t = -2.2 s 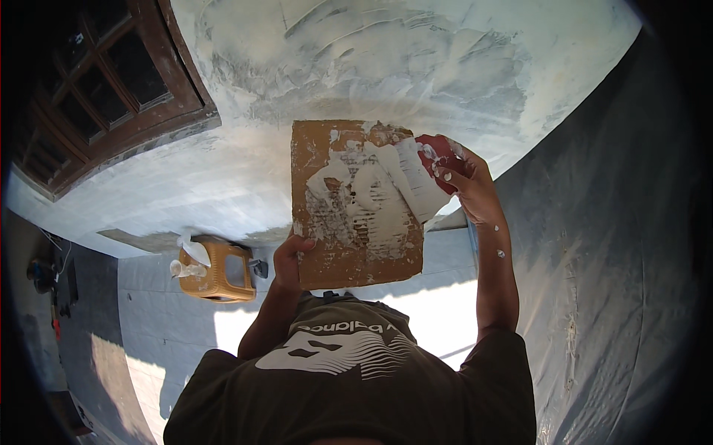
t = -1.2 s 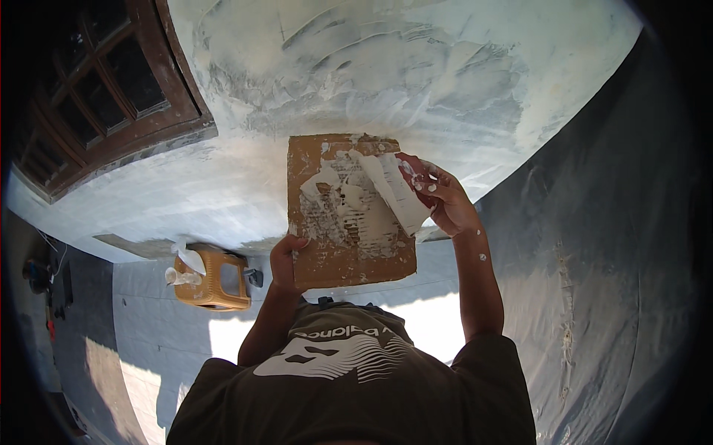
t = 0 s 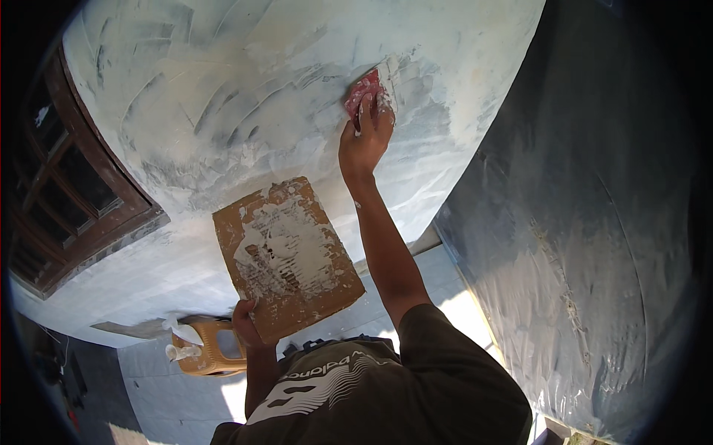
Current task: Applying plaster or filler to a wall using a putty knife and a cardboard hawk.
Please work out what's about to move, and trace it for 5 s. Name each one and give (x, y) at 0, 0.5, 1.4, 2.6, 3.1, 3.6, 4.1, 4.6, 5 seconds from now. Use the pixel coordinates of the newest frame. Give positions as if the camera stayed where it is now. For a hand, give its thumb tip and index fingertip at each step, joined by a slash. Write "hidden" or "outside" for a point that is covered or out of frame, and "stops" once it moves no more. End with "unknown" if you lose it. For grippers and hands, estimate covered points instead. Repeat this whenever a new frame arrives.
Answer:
plaster-smeared cardboard sheet: (286, 257) (273, 250) (249, 241) (252, 238) (251, 243) (253, 239) stops
red-handled putty knife: (370, 91) (396, 90) (345, 77) (371, 65) (329, 82) (352, 131) (383, 84) (358, 121) (375, 83)
left hand: (247, 302)/(259, 276) (230, 294)/(245, 268) (200, 291)/(215, 264) (197, 286)/(216, 258) (201, 293)/(218, 265) stops
right hand: (358, 122)/(367, 97) (387, 118)/(397, 93) (329, 111)/(343, 80) (346, 89)/(371, 64) (310, 111)/(329, 81) (349, 153)/(360, 126) (369, 117)/(381, 88) (347, 156)/(354, 127) (362, 120)/(372, 91)

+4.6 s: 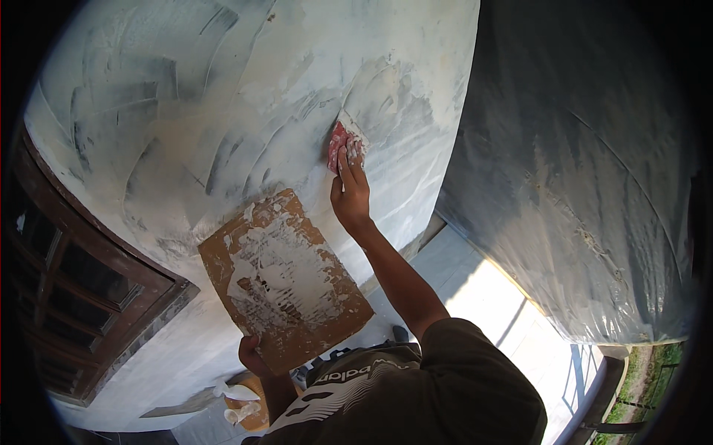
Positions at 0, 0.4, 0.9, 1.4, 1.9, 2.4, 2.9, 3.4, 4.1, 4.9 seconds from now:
plaster-smeared cardboard sheet: (284, 279) (284, 280) (284, 280) (286, 282) (280, 284) (277, 301) (409, 354) (455, 354) (446, 327) (410, 301)
red-handled putty knife: (346, 141) (353, 100) (338, 171) (345, 124) (349, 213) (382, 239) (483, 331) (510, 338) (513, 312) (470, 284)
left hand: (249, 340)/(257, 309) (249, 340)/(257, 310) (249, 340)/(257, 310) (252, 340)/(260, 310) (248, 345)/(255, 315) (250, 357)/(256, 329) (392, 400)/(391, 374) (442, 398)/(437, 373) (430, 373)/(428, 349) (391, 351)/(383, 319)
right hand: (345, 177)/(344, 149) (349, 139)/(352, 110) (344, 197)/(338, 174) (338, 154)/(338, 129) (358, 233)/(356, 216) (409, 253)/(403, 236) (498, 327)/(492, 311) (523, 334)/(520, 316) (524, 311)/(521, 292) (484, 281)/(481, 262)

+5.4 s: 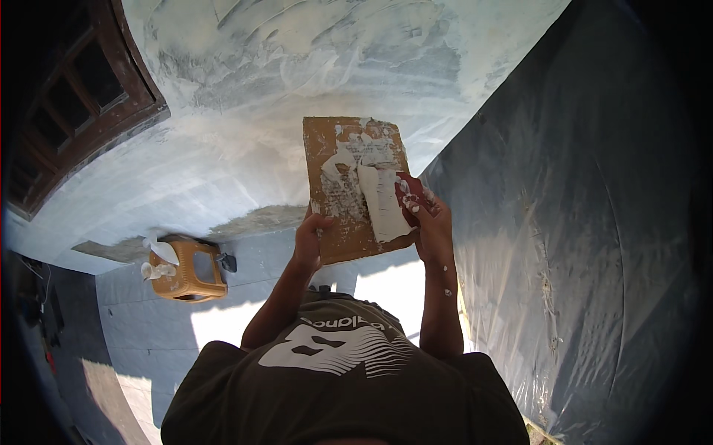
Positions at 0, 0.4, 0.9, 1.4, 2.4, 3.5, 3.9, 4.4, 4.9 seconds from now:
plaster-smeared cardboard sheet: (360, 189) (368, 171) (387, 135) (404, 109) (325, 91) (309, 86) (295, 89) (295, 92) (289, 97)
red-handled putty knife: (396, 201) (413, 173) (454, 118) (486, 63) (420, 46) (397, 37) (422, 14) (379, 35) (394, 26)
left hand: (326, 220)/(331, 195) (332, 197)/(342, 178) (351, 158)/(357, 141) (375, 129)/(376, 116) (277, 111)/(293, 99) (247, 108)/(269, 92) (235, 117)/(257, 96) (235, 116)/(257, 100) (230, 124)/(251, 107)
right hand: (409, 203)/(408, 187) (427, 182)/(422, 166) (463, 128)/(459, 114) (488, 77)/(488, 70) (412, 58)/(423, 44) (385, 56)/(402, 42) (402, 28)/(424, 17) (362, 54)/(381, 39) (374, 43)/(397, 27)

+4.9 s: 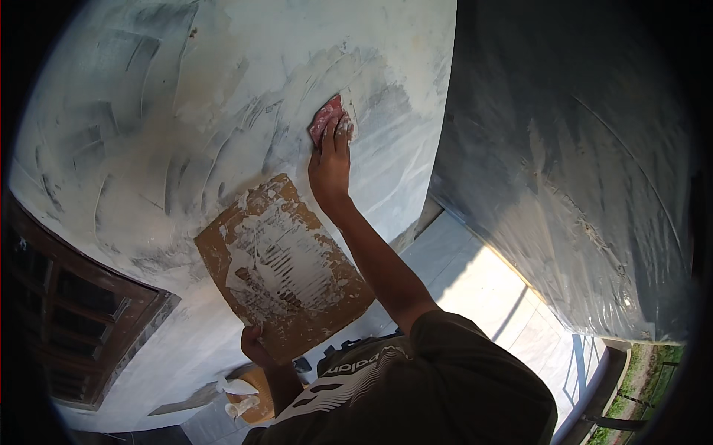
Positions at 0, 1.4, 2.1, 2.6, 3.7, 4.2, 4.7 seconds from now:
plaster-smeared cardboard sheet: (284, 267) (276, 267) (270, 274) (273, 275) (281, 279) (285, 279) (278, 283)
red-handled putty knife: (333, 118) (349, 127) (334, 137) (337, 99) (336, 95) (327, 129) (365, 202)
left hand: (254, 330)/(258, 298) (248, 329)/(254, 297) (244, 338)/(247, 302) (246, 339)/(250, 303) (253, 342)/(255, 306) (257, 342)/(259, 306) (255, 341)/(259, 313)
right hand: (325, 150)/(338, 119) (348, 162)/(356, 131) (334, 166)/(331, 138) (346, 135)/(344, 104) (341, 126)/(334, 97) (329, 157)/(324, 132) (374, 219)/(372, 203)

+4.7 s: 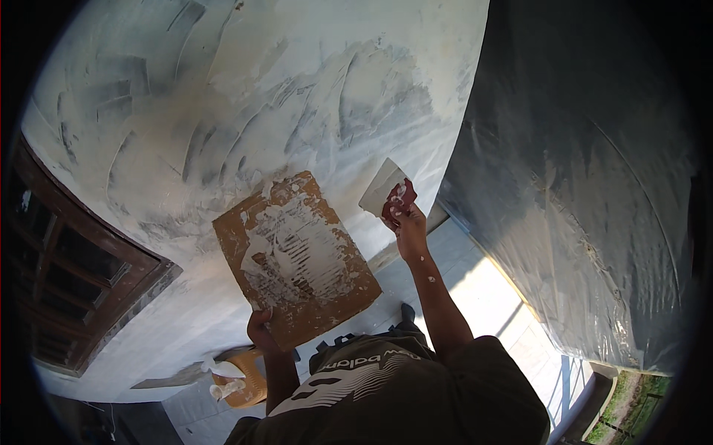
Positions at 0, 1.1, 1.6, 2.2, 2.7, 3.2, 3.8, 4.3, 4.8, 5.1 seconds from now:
plaster-smeared cardboard sheet: (295, 258) (431, 271) (453, 264) (428, 239) (401, 207) (404, 194) (400, 200) stops
red-handled putty knife: (389, 192) (475, 264) (484, 269) (466, 229) (460, 150) (468, 89) (442, 97) (450, 75) (427, 83) (419, 100)
left hand: (264, 314)/(271, 286) (425, 314)/(410, 288) (453, 298)/(436, 273) (415, 273)/(406, 251) (377, 240)/(376, 221) (378, 232)/(377, 210) (372, 239)/(373, 219) (374, 237)/(374, 216) (370, 240)/(367, 217) (370, 240)/(367, 216)
right hand: (395, 210)/(396, 195) (485, 261)/(481, 237) (494, 266)/(486, 250) (479, 229)/(465, 217) (474, 160)/(467, 143) (474, 103)/(475, 94) (435, 120)/(443, 99) (443, 95)/(453, 77) (419, 105)/(429, 82) (414, 122)/(421, 99)

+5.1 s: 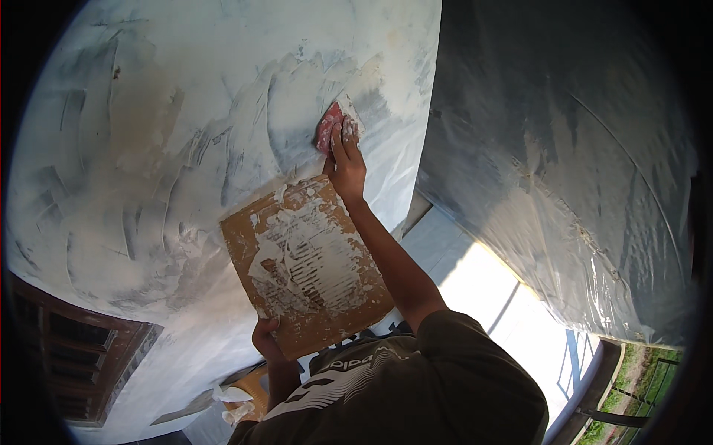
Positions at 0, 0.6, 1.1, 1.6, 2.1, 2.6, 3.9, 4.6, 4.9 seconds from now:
red-handled putty knife: (339, 123) (377, 93) (341, 124) (362, 98) (352, 129) (350, 126) (350, 140) (338, 132) (349, 198)
right hand: (336, 154)/(337, 125) (367, 124)/(379, 96) (336, 153)/(343, 124) (353, 128)/(366, 97) (350, 160)/(359, 131) (346, 163)/(356, 130) (342, 164)/(354, 140) (326, 153)/(342, 131) (353, 211)/(356, 194)

